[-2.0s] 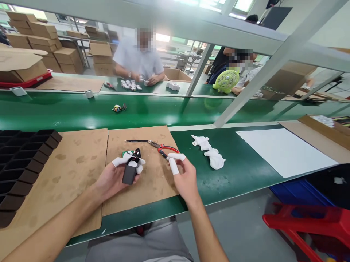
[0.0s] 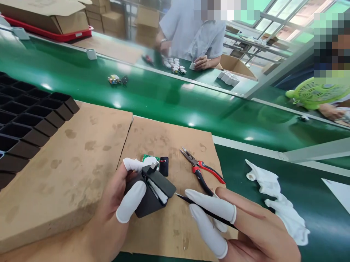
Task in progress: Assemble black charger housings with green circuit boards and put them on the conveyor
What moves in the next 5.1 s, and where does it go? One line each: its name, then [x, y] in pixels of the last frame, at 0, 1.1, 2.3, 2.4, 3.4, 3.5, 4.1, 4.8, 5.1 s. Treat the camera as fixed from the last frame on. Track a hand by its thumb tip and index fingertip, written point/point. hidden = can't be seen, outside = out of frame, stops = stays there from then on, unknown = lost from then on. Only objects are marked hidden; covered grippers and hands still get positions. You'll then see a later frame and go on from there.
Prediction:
black charger housing with circuit board and plug cap: [152, 194] [154, 200] [157, 203] [155, 202] [158, 206] [157, 206] [158, 209] [157, 207] [155, 207]
black tweezers: [209, 212] [199, 206] [198, 208] [198, 207] [200, 210] [204, 209] [200, 210] [214, 212] [206, 212]
left hand: [144, 176]/[150, 173] [153, 195]/[147, 179] [152, 191]/[153, 179] [152, 192]/[153, 179] [155, 192]/[161, 182] [157, 191]/[162, 180] [155, 194]/[166, 181] [151, 193]/[152, 174] [156, 195]/[161, 178]
right hand: [198, 211]/[187, 195] [200, 202]/[183, 194] [197, 204]/[182, 190] [199, 204]/[183, 191] [198, 202]/[182, 197] [198, 201]/[185, 191] [200, 202]/[182, 195] [201, 206]/[190, 198] [201, 205]/[188, 198]

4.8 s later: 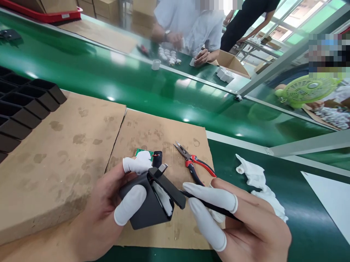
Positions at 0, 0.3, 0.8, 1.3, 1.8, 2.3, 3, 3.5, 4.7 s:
black charger housing with circuit board and plug cap: [149, 201] [148, 201] [146, 196] [147, 198] [148, 199] [151, 193] [150, 191] [151, 191] [149, 188]
black tweezers: [207, 204] [200, 204] [200, 201] [199, 202] [203, 204] [207, 205] stops
left hand: [144, 186]/[145, 167] [148, 189]/[154, 171] [151, 196]/[144, 172] [146, 200]/[144, 174] [147, 198]/[146, 175] [148, 185]/[150, 167] [154, 196]/[146, 171] [156, 194]/[146, 173] [154, 192]/[145, 172]
right hand: [194, 198]/[183, 190] [194, 198]/[181, 191] [196, 197]/[183, 189] [196, 197]/[184, 195] [197, 197]/[186, 191] [195, 196]/[185, 194] [193, 195]/[184, 190] [193, 194]/[182, 192] [197, 191]/[196, 214]

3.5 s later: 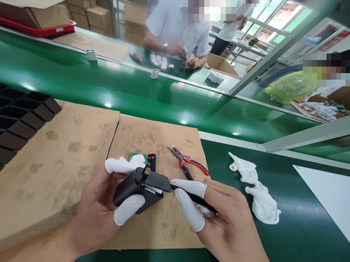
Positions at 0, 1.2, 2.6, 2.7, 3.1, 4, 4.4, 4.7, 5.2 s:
black charger housing with circuit board and plug cap: [141, 190] [140, 188] [143, 190] [141, 189] [141, 184] [144, 179] [145, 180] [142, 183] [146, 183]
black tweezers: [192, 197] [194, 199] [192, 199] [190, 199] [187, 189] [182, 187] [182, 186] [178, 186] [175, 191]
left hand: [146, 193]/[136, 173] [144, 191]/[135, 173] [143, 189]/[140, 170] [144, 186]/[142, 170] [145, 177]/[140, 166] [141, 166]/[146, 163] [143, 164]/[148, 168] [148, 163]/[148, 178] [151, 165]/[150, 175]
right hand: [181, 190]/[172, 190] [184, 187]/[184, 210] [177, 187]/[175, 203] [177, 188]/[171, 196] [183, 182]/[179, 195] [182, 184]/[188, 213] [187, 182]/[190, 209] [185, 184]/[183, 204] [182, 186]/[186, 215]

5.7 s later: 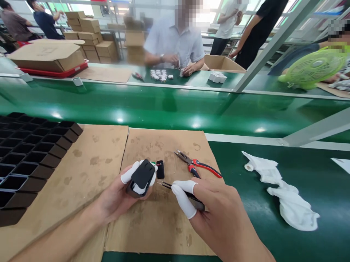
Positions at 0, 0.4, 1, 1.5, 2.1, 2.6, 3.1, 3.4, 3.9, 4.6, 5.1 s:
black charger housing with circuit board and plug cap: [141, 179] [144, 170] [152, 177] [149, 177] [153, 180] [159, 191] [156, 189] [156, 189] [153, 180] [156, 186] [158, 186]
left hand: [138, 166]/[147, 172] [141, 158]/[150, 163] [150, 174]/[153, 159] [150, 172]/[152, 160] [152, 176]/[154, 164] [156, 186]/[159, 163] [151, 182]/[156, 166] [152, 183]/[156, 165] [149, 175]/[153, 160] [153, 180]/[156, 162] [153, 182]/[157, 164]
right hand: [181, 185]/[185, 204] [161, 192]/[161, 176] [158, 184]/[154, 172] [157, 179]/[154, 168] [163, 178]/[170, 167] [171, 176]/[168, 176] [177, 175]/[172, 163] [175, 173]/[175, 164] [165, 182]/[169, 176] [173, 174]/[170, 170] [175, 175]/[171, 172]

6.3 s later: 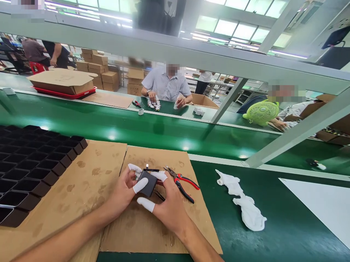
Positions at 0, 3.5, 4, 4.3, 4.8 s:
black charger housing with circuit board and plug cap: [147, 183] [87, 122] stops
green circuit board with white paste and black plug cap: hidden [146, 175] [146, 175] [146, 175] [144, 169]

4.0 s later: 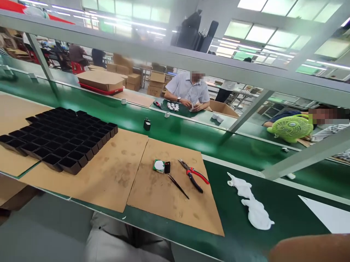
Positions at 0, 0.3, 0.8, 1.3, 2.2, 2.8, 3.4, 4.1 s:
green circuit board with white paste and black plug cap: [161, 167] [161, 167] [160, 159] [158, 168] [198, 185] [187, 191] [184, 192] [180, 192]
black charger housing shell: [70, 165] [70, 165] [70, 165] [71, 164] [172, 167] [166, 165] [168, 168] [170, 176]

